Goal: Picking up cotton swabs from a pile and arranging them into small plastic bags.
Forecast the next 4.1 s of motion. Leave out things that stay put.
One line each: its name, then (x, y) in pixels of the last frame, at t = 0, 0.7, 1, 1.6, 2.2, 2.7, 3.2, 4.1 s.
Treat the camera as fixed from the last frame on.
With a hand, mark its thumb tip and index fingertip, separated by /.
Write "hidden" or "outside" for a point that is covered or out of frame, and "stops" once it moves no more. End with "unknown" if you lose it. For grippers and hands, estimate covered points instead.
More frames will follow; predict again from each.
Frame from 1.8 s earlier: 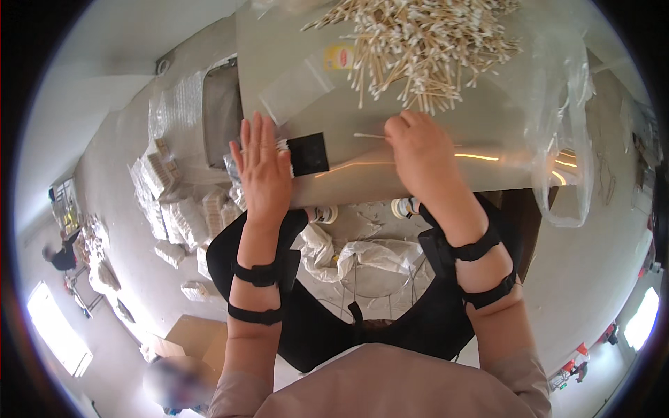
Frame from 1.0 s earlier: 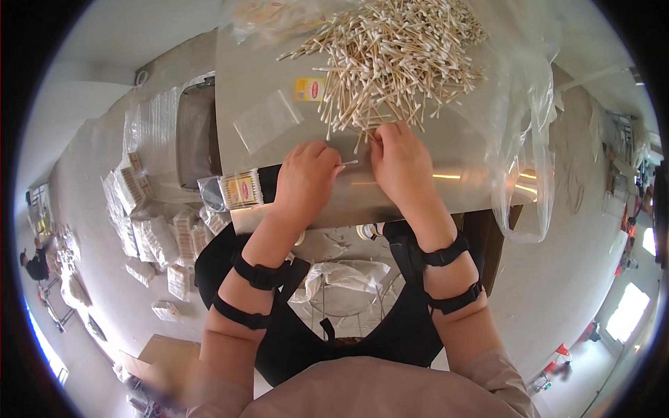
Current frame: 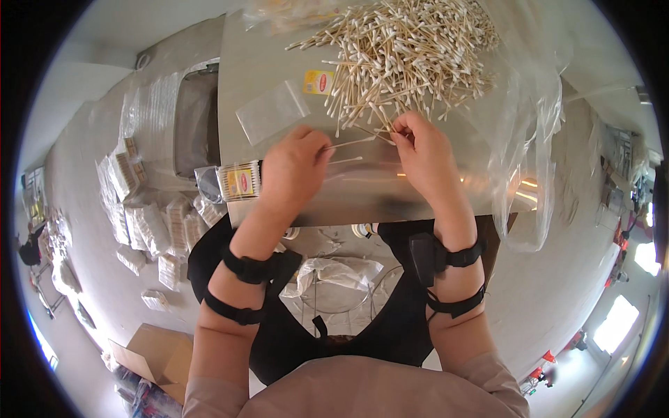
left hand: (329, 151)/(325, 146) (320, 149)/(325, 132) (324, 154)/(325, 142) (314, 154)/(312, 149) (317, 147)/(316, 143) (314, 155)/(311, 151) (316, 155)/(317, 150) (327, 152)/(325, 146)
right hand: (394, 134)/(396, 130) (359, 149)/(358, 145) (358, 155)/(358, 151) (363, 151)/(360, 146) (373, 149)/(373, 143) (379, 145)/(379, 145) (376, 150)/(378, 147) (381, 139)/(382, 134)

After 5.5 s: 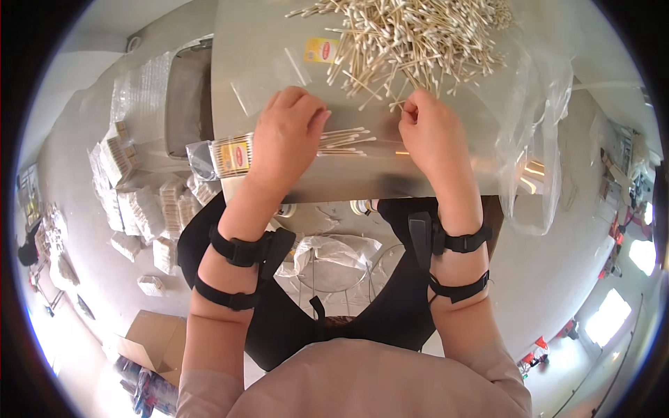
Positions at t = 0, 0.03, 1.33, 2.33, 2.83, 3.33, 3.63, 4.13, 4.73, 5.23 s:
wooden cotton swab: hidden hidden hidden (368, 104) (341, 113) (339, 119) (347, 119) hidden hidden hidden
wooden cotton swab: hidden hidden hidden hidden (435, 116) hidden hidden hidden (437, 114) (371, 109)
left hand: (324, 115)/(321, 113) (324, 115)/(321, 113) (316, 104)/(324, 92) (311, 128)/(312, 123) (327, 120)/(327, 110) (317, 121)/(315, 116) (338, 132)/(335, 125) (337, 128)/(337, 121) (336, 127)/(333, 123) (326, 107)/(323, 105)
right hand: (407, 113)/(411, 113) (409, 114)/(413, 113) (376, 106)/(383, 105) (380, 101)/(380, 96) (360, 108)/(359, 106) (386, 103)/(387, 102) (376, 107)/(380, 107) (382, 108)/(389, 107) (442, 117)/(448, 114) (391, 115)/(394, 114)

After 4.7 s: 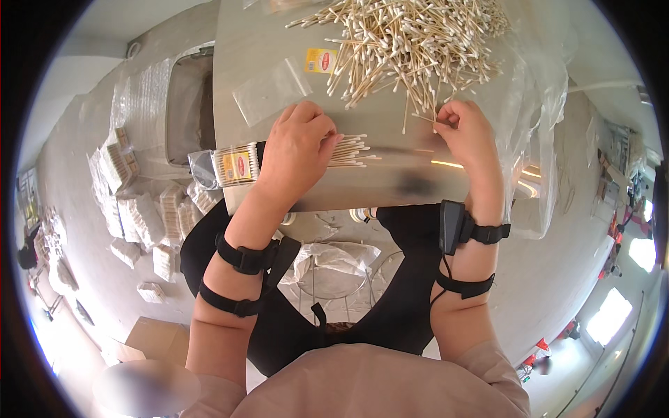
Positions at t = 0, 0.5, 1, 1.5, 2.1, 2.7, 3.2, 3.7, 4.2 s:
small bunch of cotton swabs: (346, 150) (341, 151) (341, 150) (343, 149) (341, 147) (337, 148) (323, 152) (332, 149) (330, 149)
wooden cotton swab: (431, 120) (366, 117) hidden hidden hidden hidden hidden hidden hidden
wooden cotton swab: (406, 113) (403, 114) (400, 115) (350, 119) hidden hidden hidden hidden hidden
left hand: (332, 136)/(328, 132) (321, 116)/(318, 114) (326, 126)/(321, 127) (328, 135)/(325, 131) (323, 126)/(321, 123) (305, 131)/(314, 105) (293, 129)/(304, 101) (320, 164)/(319, 156) (319, 136)/(316, 130)
right hand: (436, 122)/(442, 119) (385, 122)/(388, 121) (399, 126)/(408, 124) (377, 125)/(371, 121) (368, 128)/(362, 126) (364, 126)/(354, 116) (349, 125)/(336, 113) (394, 96)/(380, 93) (389, 96)/(376, 96)

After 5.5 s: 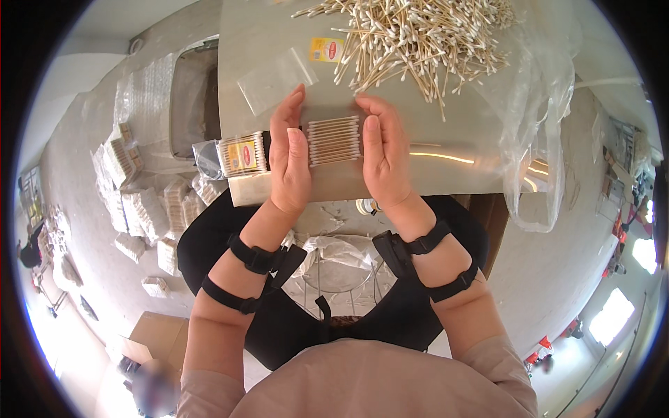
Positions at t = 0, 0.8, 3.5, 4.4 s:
small bunch of cotton swabs: (334, 140) (316, 139) (328, 139) (328, 141)
left hand: (294, 126)/(300, 92) (264, 116)/(289, 90) unknown
right hand: (365, 116)/(363, 107) (344, 121)/(335, 103) (353, 123)/(352, 130) (361, 116)/(354, 110)

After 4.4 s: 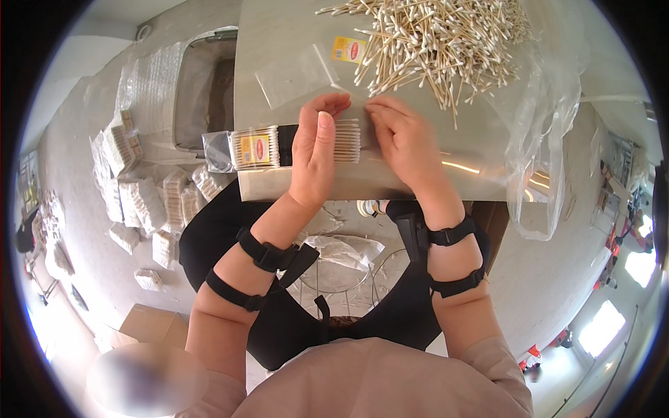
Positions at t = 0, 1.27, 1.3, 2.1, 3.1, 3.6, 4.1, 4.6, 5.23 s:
clear swab bag with yellow label: (248, 148) (248, 148) (248, 148) (264, 145) (263, 144) (264, 143) (265, 142) hidden hidden
small bunch of cotton swabs: (344, 141) (339, 123) (340, 123) (327, 126) (304, 131) (292, 134) (291, 133) stops
left hand: (323, 112)/(339, 95) (352, 144)/(333, 100) (352, 143)/(333, 99) (264, 127)/(248, 94) (263, 130)/(251, 97) unknown
right hand: (376, 118)/(370, 112) (340, 139)/(347, 101) (341, 138)/(348, 101) (334, 138)/(341, 102) unknown

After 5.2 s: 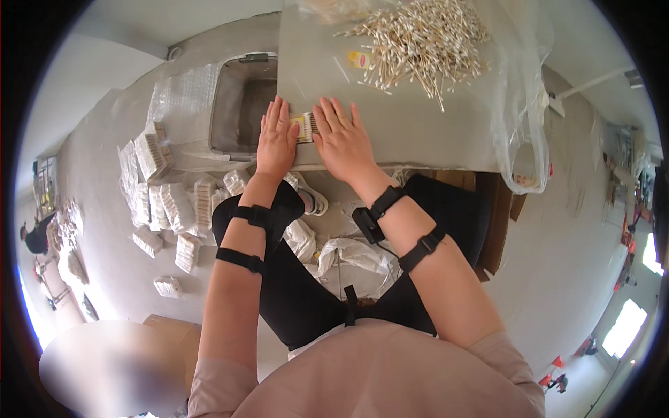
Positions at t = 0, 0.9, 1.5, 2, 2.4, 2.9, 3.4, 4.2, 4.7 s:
flat black card: hidden hidden hidden (315, 128) (316, 128) (339, 118) (332, 120) stops
right hand: (315, 135)/(318, 107) (324, 109)/(321, 95) (323, 109)/(318, 95) (325, 106)/(316, 94) (316, 109)/(313, 94) (307, 116)/(314, 96) (320, 147)/(323, 136) (320, 144)/(322, 139) (320, 147)/(321, 142)

